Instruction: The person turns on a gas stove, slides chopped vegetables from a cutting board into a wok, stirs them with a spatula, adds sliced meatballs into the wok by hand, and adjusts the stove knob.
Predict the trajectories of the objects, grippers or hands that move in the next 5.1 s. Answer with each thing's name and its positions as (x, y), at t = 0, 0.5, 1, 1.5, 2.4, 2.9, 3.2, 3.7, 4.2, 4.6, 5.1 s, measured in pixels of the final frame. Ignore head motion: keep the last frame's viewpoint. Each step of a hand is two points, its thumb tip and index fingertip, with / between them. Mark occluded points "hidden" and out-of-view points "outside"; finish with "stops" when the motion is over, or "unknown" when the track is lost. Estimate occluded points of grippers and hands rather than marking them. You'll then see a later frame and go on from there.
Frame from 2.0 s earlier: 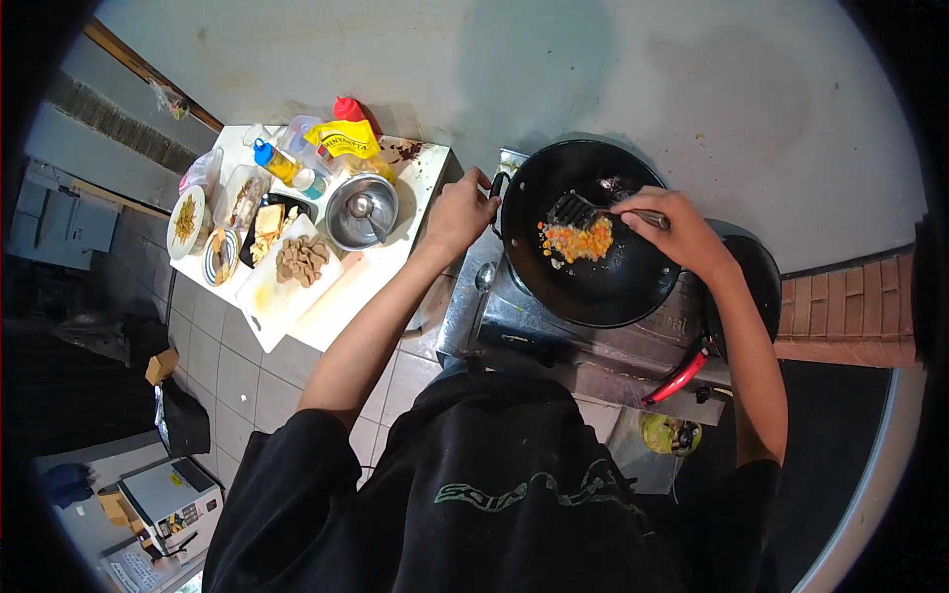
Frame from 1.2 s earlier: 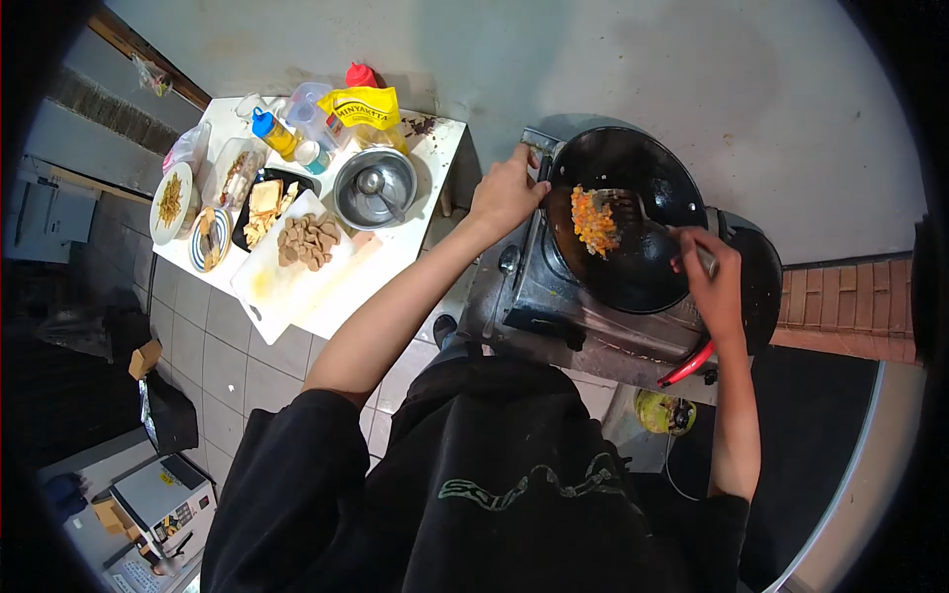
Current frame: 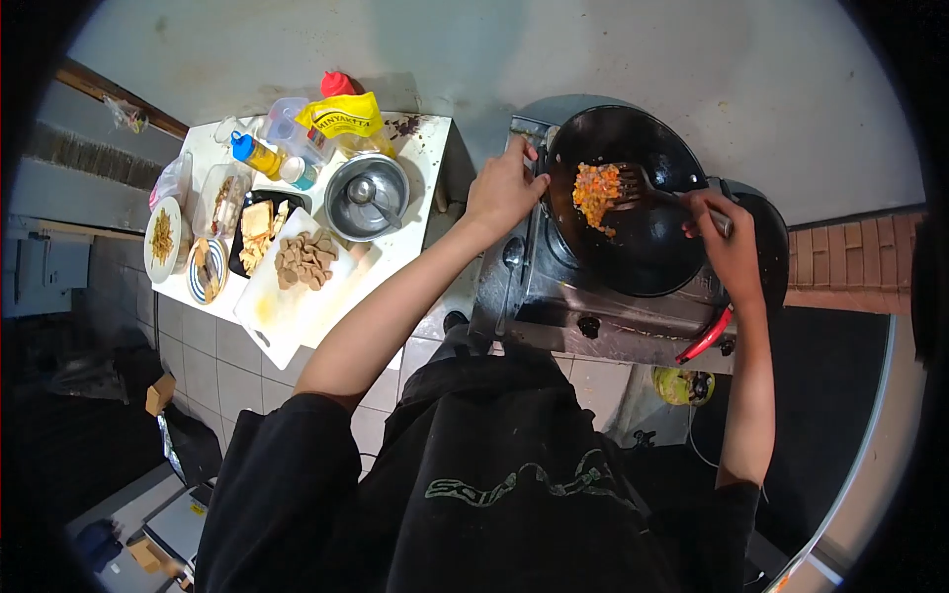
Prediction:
metal slotted spatula: (664, 197) (653, 174) (665, 206) (655, 236) (660, 226) (639, 221) (650, 211) (670, 223) (646, 220) (664, 221) (643, 220)
chopped orange and white vegetables: (596, 193) (601, 200) (598, 209) (598, 203) (606, 193) (611, 197) (611, 205) (610, 208) (615, 195) stops
right hand: (696, 196)/(688, 195) (693, 172)/(681, 170) (707, 184)/(695, 188) (677, 245)/(675, 241) (677, 246)/(673, 238) (666, 239)/(661, 233) (677, 227)/(672, 220) (688, 237)/(682, 231) (675, 235)/(668, 231) stops

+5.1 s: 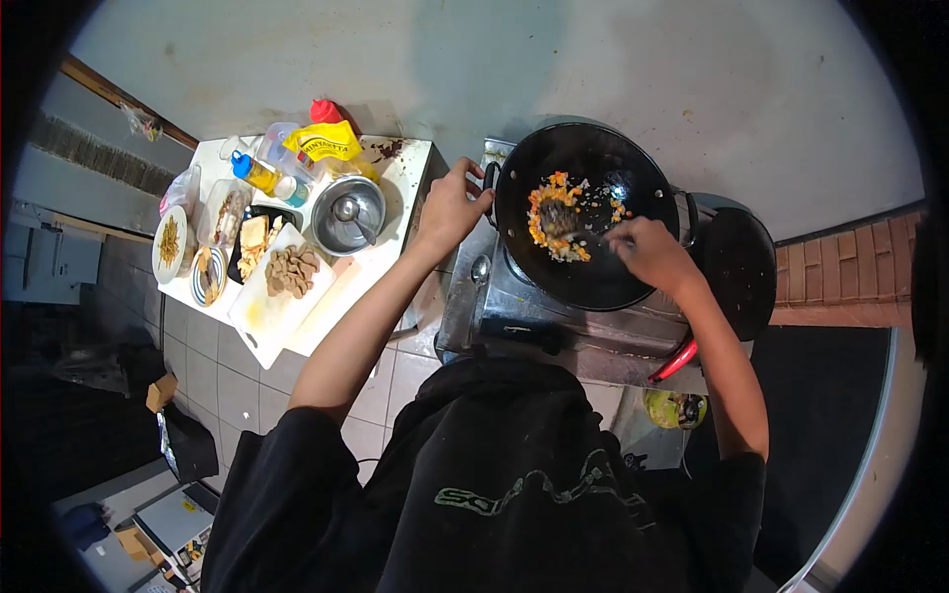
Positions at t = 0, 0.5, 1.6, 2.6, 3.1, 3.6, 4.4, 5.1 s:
metal slotted spatula: (590, 234) (590, 247) (597, 233) (619, 248) (603, 247) (629, 205) (631, 208) (595, 245)
left hand: (489, 188)/(475, 174) (488, 188)/(475, 174) (488, 186)/(475, 172) (488, 188)/(472, 187) (490, 189)/(474, 184) (489, 191)/(470, 189) (492, 195)/(475, 199) (494, 196)/(475, 203)
right hand: (623, 243)/(622, 241) (617, 244)/(615, 241) (621, 245)/(618, 241) (629, 249)/(624, 243) (629, 256)/(626, 251) (655, 230)/(653, 215) (663, 203)/(669, 197) (625, 256)/(629, 251)

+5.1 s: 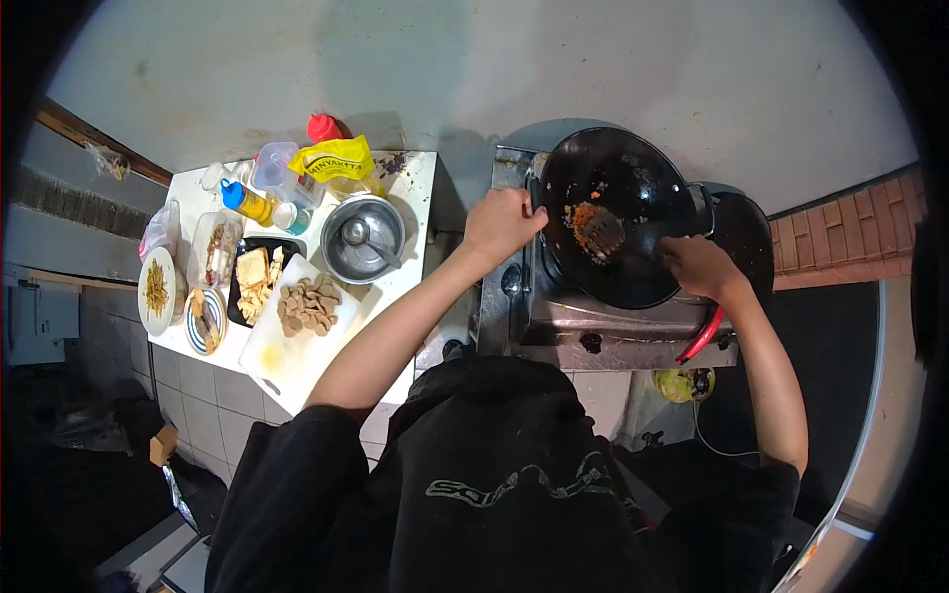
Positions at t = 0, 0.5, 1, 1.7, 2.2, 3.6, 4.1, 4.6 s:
metal slotted spatula: (638, 248) (641, 238) (631, 240) (641, 258) (689, 220) (665, 265) stops
chopped orange and white vegetables: (589, 230) (596, 226) (599, 222) (606, 220) (613, 224) (598, 214) stops
left hand: (545, 209)/(522, 217) (547, 208)/(524, 216) (546, 211)/(524, 218) (542, 208)/(520, 214) (543, 265)/(516, 268) (481, 366)/(469, 379) (337, 415)/(341, 421) (275, 392)/(276, 396)
right hand: (667, 255)/(667, 250) (656, 250)/(652, 247) (655, 249)/(652, 244) (671, 258)/(668, 251) (726, 264)/(724, 243) (695, 300)/(696, 272) (488, 338)/(480, 319) (360, 294)/(367, 286)

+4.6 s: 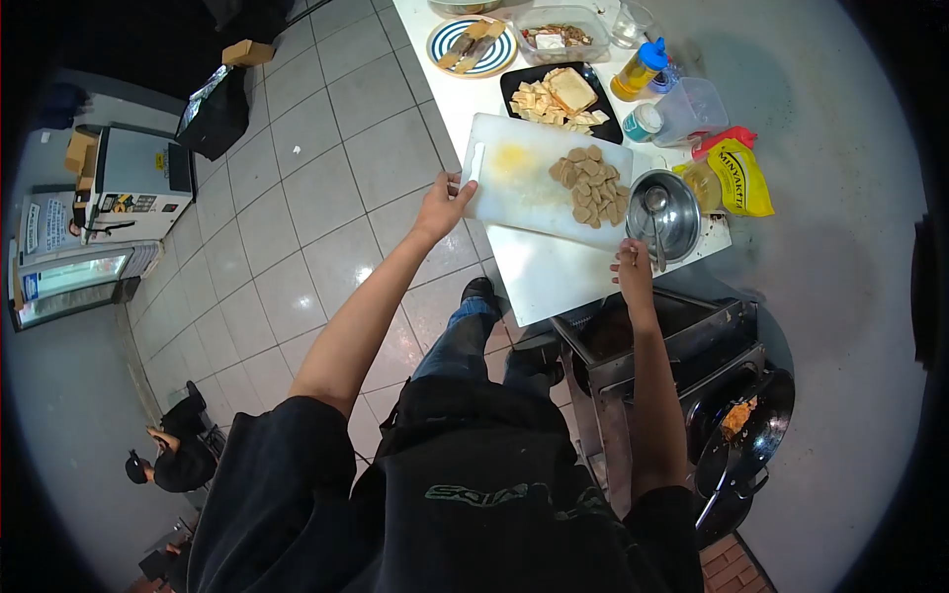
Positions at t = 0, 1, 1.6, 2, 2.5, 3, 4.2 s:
white plastic cutting board: (547, 181) (555, 221) (546, 439) (566, 520) (712, 442) (800, 405) (819, 397)
pile of sliced meatballs: (590, 187) (610, 252) (594, 438) (616, 504) (712, 489) (765, 444) (736, 418)
left hand: (476, 179)/(455, 175) (453, 194)/(458, 196) (460, 395)/(486, 366) (500, 477)/(529, 447) (717, 399)/(726, 374) (822, 360)/(820, 355) (847, 354)/(843, 344)
right hand: (624, 240)/(626, 239) (613, 320)/(616, 314) (569, 501)/(569, 497) (572, 574)/(582, 567) (693, 516)/(740, 500) (793, 421)/(817, 411) (772, 451)/(781, 448)

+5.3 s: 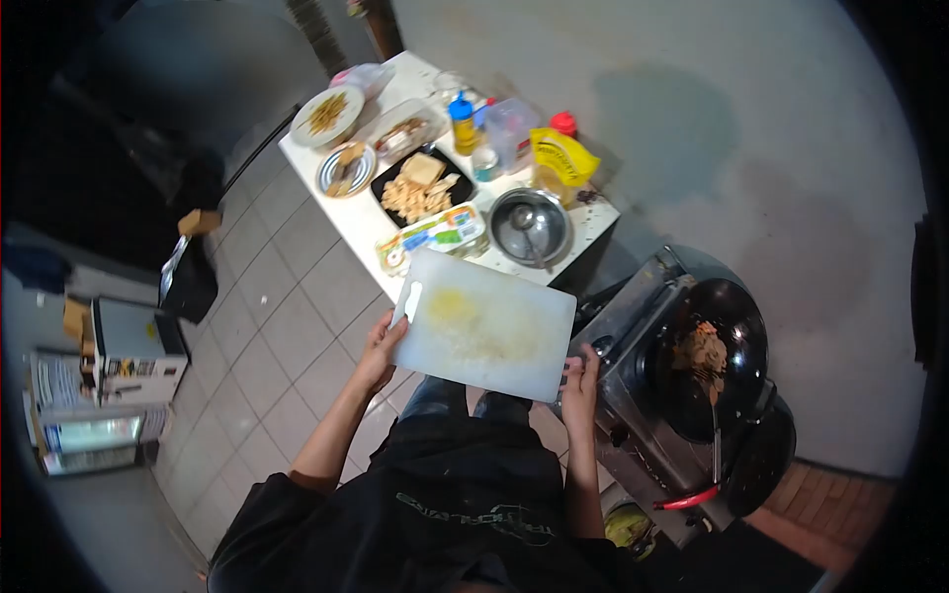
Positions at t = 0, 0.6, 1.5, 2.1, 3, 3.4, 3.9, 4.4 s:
white plastic cutting board: (485, 325) (441, 300) (413, 239) (416, 243) (439, 243) stops
left hand: (405, 317)/(414, 308) (374, 297)/(378, 293) (351, 230)/(354, 230) (362, 236)/(363, 231) (324, 242)/(337, 236) (202, 357)/(226, 368) outside (454, 425)/(454, 423)
right hand: (575, 356)/(586, 343) (510, 315)/(510, 307) (476, 258)/(482, 249) (479, 278)/(481, 273) (396, 383)/(412, 378) (320, 478)/(322, 458) outside (610, 462)/(628, 460)

